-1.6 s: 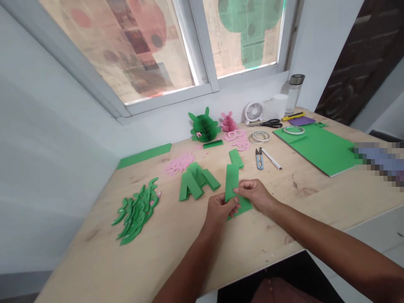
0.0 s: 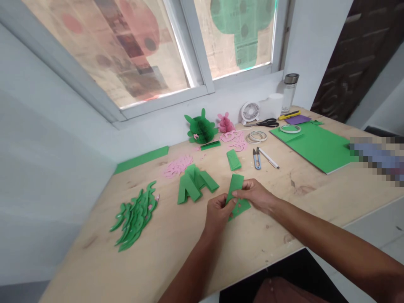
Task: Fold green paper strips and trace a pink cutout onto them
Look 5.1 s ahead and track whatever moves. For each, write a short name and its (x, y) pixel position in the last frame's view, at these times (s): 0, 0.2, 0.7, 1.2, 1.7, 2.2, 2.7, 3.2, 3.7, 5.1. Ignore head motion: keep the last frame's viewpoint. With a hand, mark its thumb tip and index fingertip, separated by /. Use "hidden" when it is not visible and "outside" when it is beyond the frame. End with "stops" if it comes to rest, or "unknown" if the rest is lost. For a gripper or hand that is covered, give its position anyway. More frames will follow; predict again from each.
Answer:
folded green paper strip: (234, 189) (235, 190) (233, 192) (234, 194) (238, 188) (239, 185) (236, 188) (228, 187) (234, 191) (240, 178)
left hand: (239, 198)/(238, 206) (239, 198)/(239, 206) (239, 197)/(240, 205) (241, 204)/(242, 211) (242, 207)/(241, 214) (242, 209)/(239, 217) (241, 200)/(239, 200) (236, 195)/(235, 202) (239, 200)/(238, 209) (240, 204)/(237, 200)
right hand: (232, 193)/(234, 196) (233, 186)/(236, 192) (232, 189)/(235, 197) (232, 190)/(237, 197) (239, 178)/(240, 185) (243, 173)/(245, 180) (238, 180)/(240, 187) (233, 191)/(235, 196) (245, 169)/(245, 174) (246, 169)/(254, 179)

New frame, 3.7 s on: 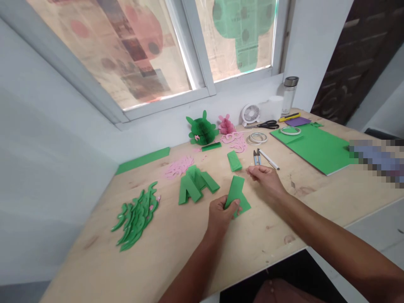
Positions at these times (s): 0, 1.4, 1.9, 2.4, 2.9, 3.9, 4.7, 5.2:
folded green paper strip: (235, 192) (241, 179) (237, 187) (239, 191) (232, 188) (233, 192) (242, 175) (231, 197)
left hand: (239, 200)/(239, 209) (241, 204)/(237, 201) (237, 196)/(238, 205) (239, 198)/(239, 209) (237, 196)/(238, 202) (240, 200)/(239, 205) (239, 202)/(238, 207) (234, 194)/(230, 205)
right hand: (246, 170)/(246, 175) (246, 170)/(254, 180) (233, 193)/(235, 195) (242, 173)/(241, 177) (233, 191)/(239, 196) (236, 186)/(243, 192) (249, 167)/(256, 175) (235, 184)/(243, 190)

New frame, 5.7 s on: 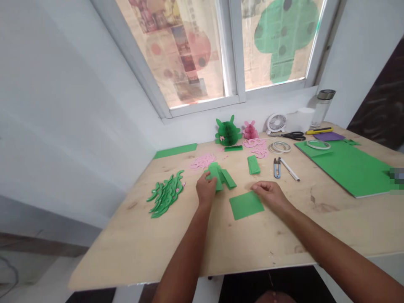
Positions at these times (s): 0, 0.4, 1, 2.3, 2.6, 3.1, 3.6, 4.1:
left hand: (216, 178)/(212, 173) (219, 179)/(217, 172) (221, 177)/(221, 173) (244, 221)/(249, 205) (238, 221)/(243, 217) (240, 223)/(245, 215) (234, 214)/(245, 205) (236, 215)/(240, 215)
right hand: (250, 187)/(252, 193) (251, 190)/(250, 194) (250, 194)/(247, 193) (254, 198)/(251, 193) (252, 197)/(249, 192) (248, 211)/(241, 202) (252, 216)/(243, 205) (251, 210)/(249, 215)

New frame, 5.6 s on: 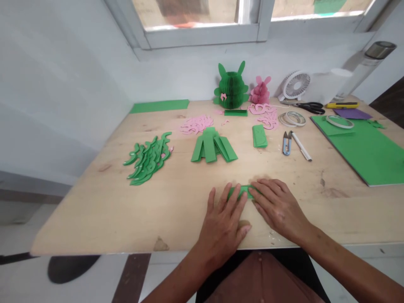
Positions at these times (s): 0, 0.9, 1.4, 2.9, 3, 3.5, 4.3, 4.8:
right hand: (256, 202)/(247, 192) (254, 201)/(247, 189) (255, 201)/(247, 189) (255, 201)/(247, 188) (254, 203)/(246, 190) (251, 206)/(244, 195) (257, 200)/(253, 197) (256, 204)/(251, 200)

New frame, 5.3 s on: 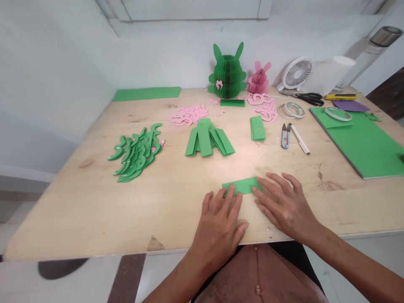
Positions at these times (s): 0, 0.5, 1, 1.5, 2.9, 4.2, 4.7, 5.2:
green paper rectangle: (241, 186) (242, 186) (242, 187) (241, 188) (252, 167) (244, 173) stops
left hand: (245, 222)/(242, 198) (250, 222)/(248, 195) (243, 220)/(237, 197) (224, 205)/(224, 189) (260, 159)/(257, 166) (253, 164)/(244, 172) (252, 162)/(244, 169) (250, 161)/(243, 166)
right hand: (262, 201)/(255, 191) (260, 202)/(251, 194) (261, 202)/(253, 194) (261, 202)/(253, 195) (258, 151)/(262, 163) (251, 157)/(255, 167) (251, 159)/(256, 168) (250, 161)/(256, 167)

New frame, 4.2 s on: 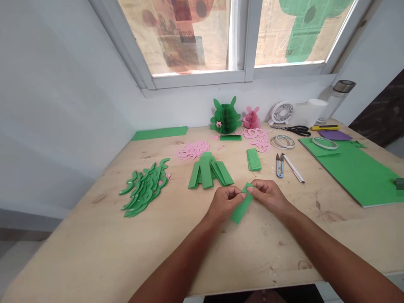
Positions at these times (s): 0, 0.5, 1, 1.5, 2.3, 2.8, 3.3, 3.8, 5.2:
left hand: (248, 195)/(242, 203) (247, 193)/(242, 200) (246, 192)/(241, 197) stops

